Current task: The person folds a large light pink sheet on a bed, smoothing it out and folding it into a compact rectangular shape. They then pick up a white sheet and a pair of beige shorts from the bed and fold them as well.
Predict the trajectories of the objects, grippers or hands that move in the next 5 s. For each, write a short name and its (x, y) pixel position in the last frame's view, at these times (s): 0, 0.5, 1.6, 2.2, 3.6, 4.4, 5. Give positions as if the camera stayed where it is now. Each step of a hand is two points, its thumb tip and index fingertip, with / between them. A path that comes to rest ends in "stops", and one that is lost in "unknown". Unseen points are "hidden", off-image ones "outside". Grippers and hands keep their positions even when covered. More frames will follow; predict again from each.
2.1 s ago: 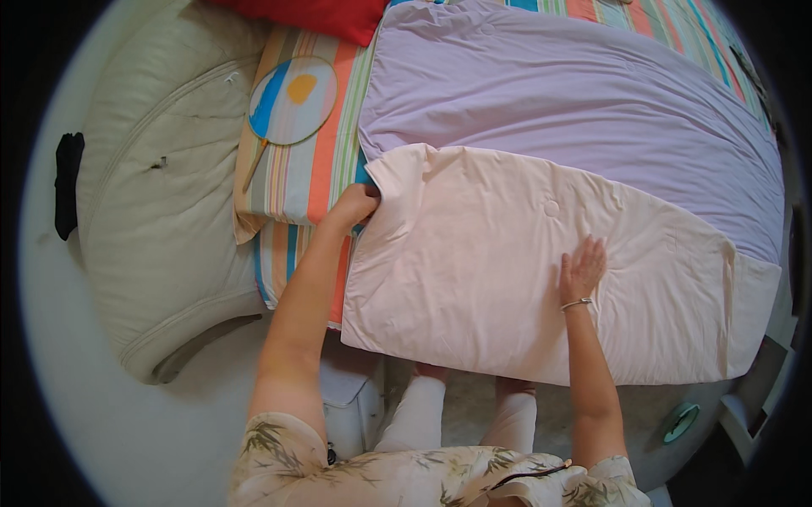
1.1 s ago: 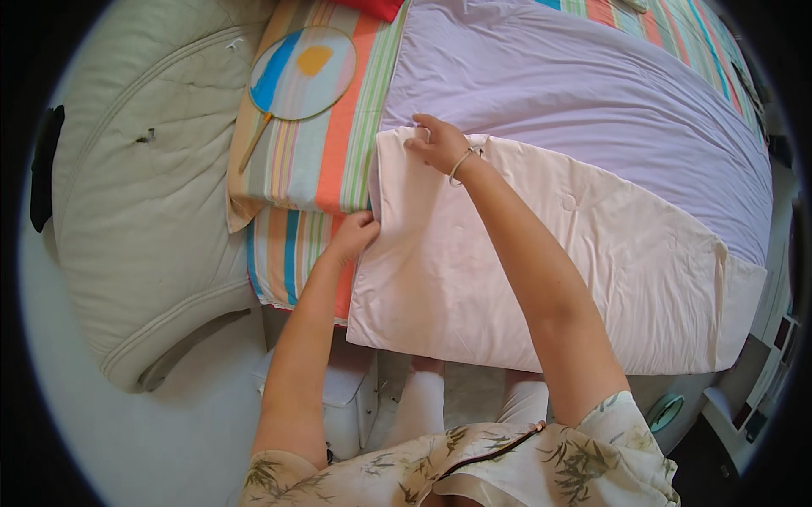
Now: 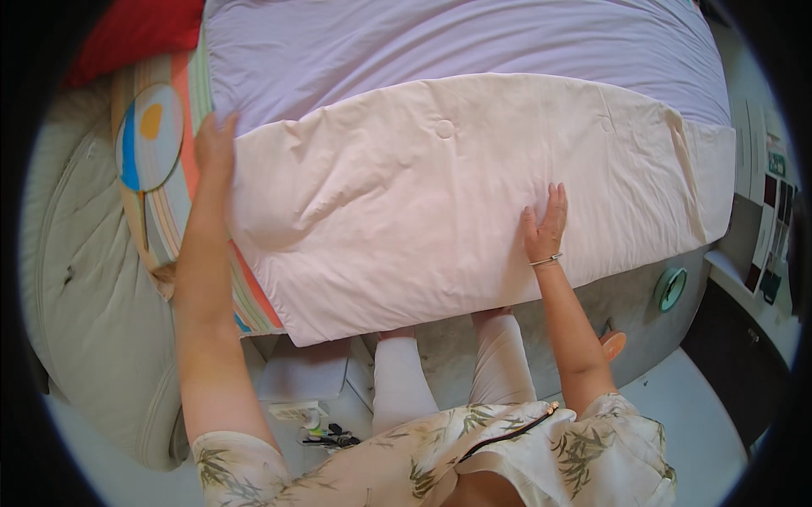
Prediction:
light pink and lavender sheet: (482, 108) (542, 113) (616, 121) (644, 120) (654, 117) (684, 115) (702, 124)
left hand: (228, 116)/(205, 120) (403, 161)/(391, 129) (462, 162)/(450, 142) (554, 196)/(547, 178) (652, 183)/(647, 168) (643, 176)/(642, 163) (668, 142)/(671, 130)
right hand: (526, 209)/(547, 185) (510, 201)/(532, 177) (621, 185)/(640, 176) (627, 211)/(635, 182) (690, 117)/(693, 120) (708, 122)/(704, 115) (719, 144)/(724, 141)

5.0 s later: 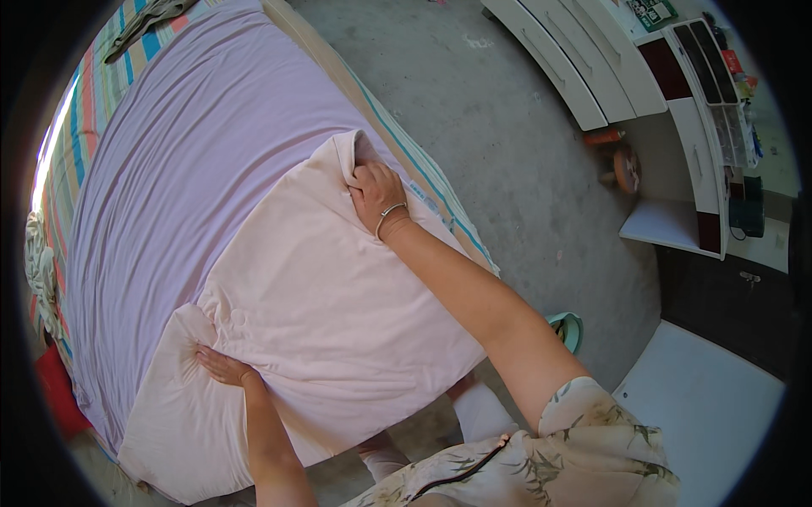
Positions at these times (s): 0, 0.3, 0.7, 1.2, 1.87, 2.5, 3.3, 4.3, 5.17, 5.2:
light pink and lavender sheet: (222, 273) (209, 285) (206, 306) (203, 309) (191, 297) (197, 282) (216, 300) (174, 381) (162, 371) (163, 373)
left hand: (216, 351)/(199, 345) (217, 348)/(198, 343) (222, 343)/(201, 343) (225, 339)/(203, 339) (202, 277)/(173, 270) (180, 260)/(154, 258) (308, 376)/(274, 364) (272, 446)/(247, 439) (167, 378)/(147, 374) (162, 373)/(143, 369)
right hand: (352, 188)/(360, 163) (351, 157)/(375, 130) (395, 134)/(400, 141) (420, 162)/(443, 150) (317, 188)/(326, 145) (314, 173)/(326, 132) (392, 316)/(389, 277) (363, 370)/(348, 349) (253, 354)/(229, 331) (254, 352)/(230, 330)

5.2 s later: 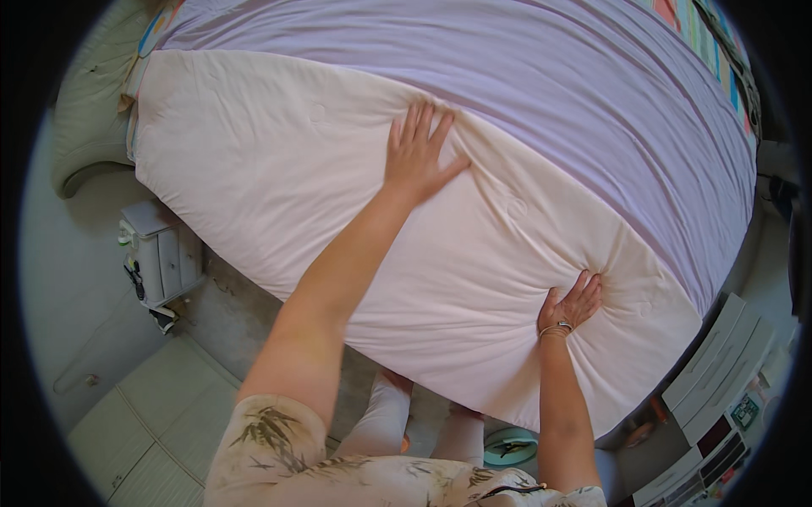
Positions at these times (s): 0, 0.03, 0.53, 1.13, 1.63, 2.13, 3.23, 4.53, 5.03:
light pink and lavender sheet: (457, 139) (452, 142) (424, 147) (439, 155) (539, 193) (609, 273) (642, 324) (631, 211) (623, 187)
left hand: (465, 160)/(448, 114) (470, 151)/(450, 105) (245, 248)/(237, 246) (348, 295)/(348, 286) (363, 306)/(370, 304) (463, 383)/(462, 374) (545, 424)/(544, 421) (666, 327)/(656, 310) (677, 300)/(658, 283)
right hand: (555, 288)/(589, 270) (557, 288)/(590, 271) (562, 278)/(591, 264) (483, 398)/(506, 373) (492, 381)/(521, 365) (560, 434)/(579, 420) (660, 421)/(660, 411) (738, 227)/(730, 224) (732, 167)/(719, 170)

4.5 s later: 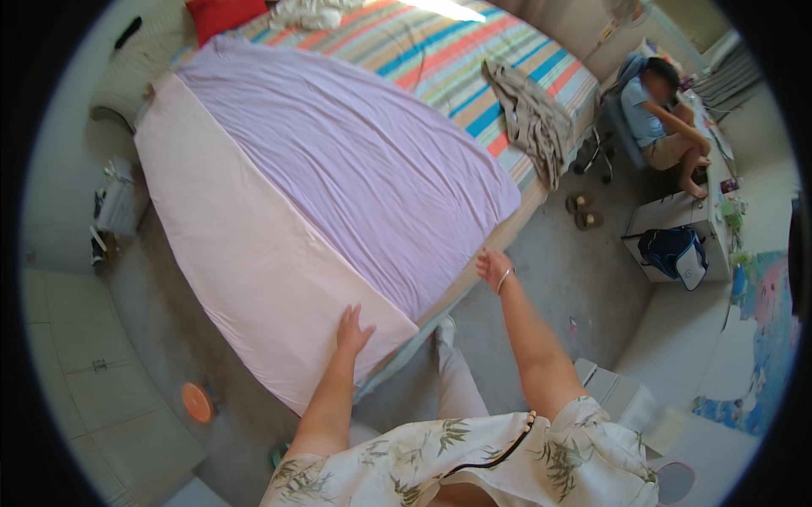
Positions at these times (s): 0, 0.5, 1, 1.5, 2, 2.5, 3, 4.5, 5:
light pink and lavender sheet: (292, 196) (324, 201) (321, 218) (310, 209) (287, 238) (270, 274) (281, 281) (253, 277) (259, 262)
left hand: (373, 327)/(357, 304) (397, 311)/(372, 289) (387, 298)/(374, 289) (357, 230)/(353, 231) (275, 261)/(280, 260) (266, 366)/(268, 364) (295, 392)/(295, 387) (288, 378)/(272, 368) (273, 335)/(258, 320)
right hand: (486, 249)/(483, 251) (515, 211)/(506, 219) (462, 262)/(454, 252) (440, 295)/(437, 289) (390, 343)/(386, 342) (350, 390)/(344, 379) (425, 314)/(430, 319) (370, 319)/(378, 293) (326, 321)/(340, 305)

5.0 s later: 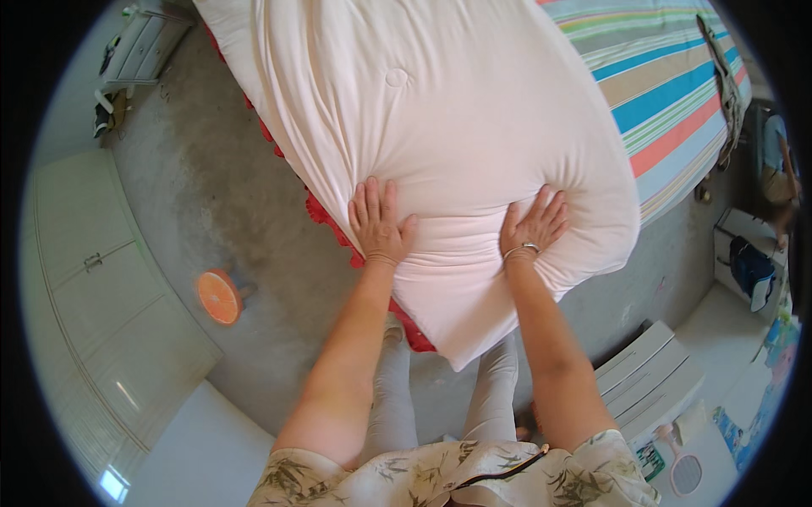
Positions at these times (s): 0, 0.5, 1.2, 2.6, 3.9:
light pink and lavender sheet: (419, 82) (421, 77) (407, 55) outside outside
left hand: (414, 215)/(392, 183) (411, 223)/(390, 190) (378, 85)/(379, 51) outside (218, 0)/outside
right hand: (516, 208)/(549, 190) (513, 213)/(548, 193) (517, 217)/(549, 197) (430, 107)/(462, 94) (253, 107)/(258, 95)

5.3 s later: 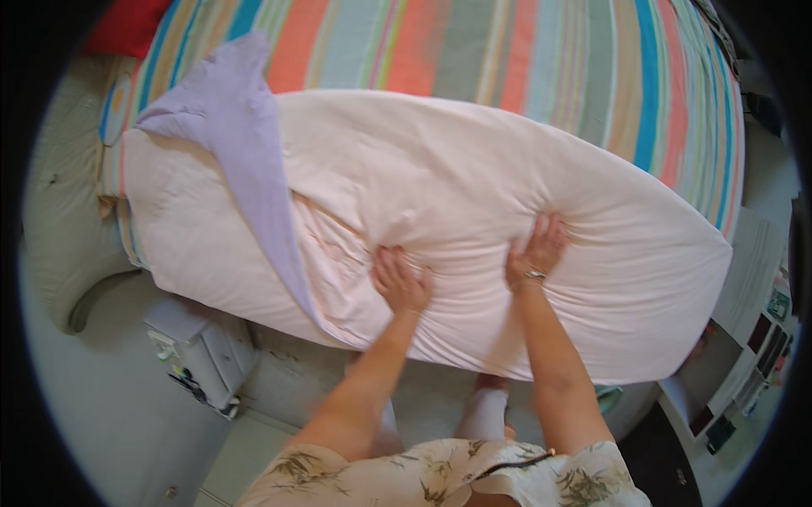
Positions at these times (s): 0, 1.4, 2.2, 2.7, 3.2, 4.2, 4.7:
light pink and lavender sheet: (431, 222) (346, 217) (346, 223) (350, 219) (333, 212) (318, 231) (324, 235)
left hand: (428, 269)/(397, 249) (218, 286)/(220, 279) (213, 265)/(187, 267) (249, 224)/(226, 212) (256, 222)/(232, 209) (229, 241)/(218, 215) (232, 235)/(220, 212)
right hand: (519, 240)/(544, 215) (486, 272)/(519, 265) (449, 295)/(477, 286) (448, 301)/(477, 288) (457, 302)/(484, 290) (381, 355)/(394, 348) (303, 322)/(318, 306)

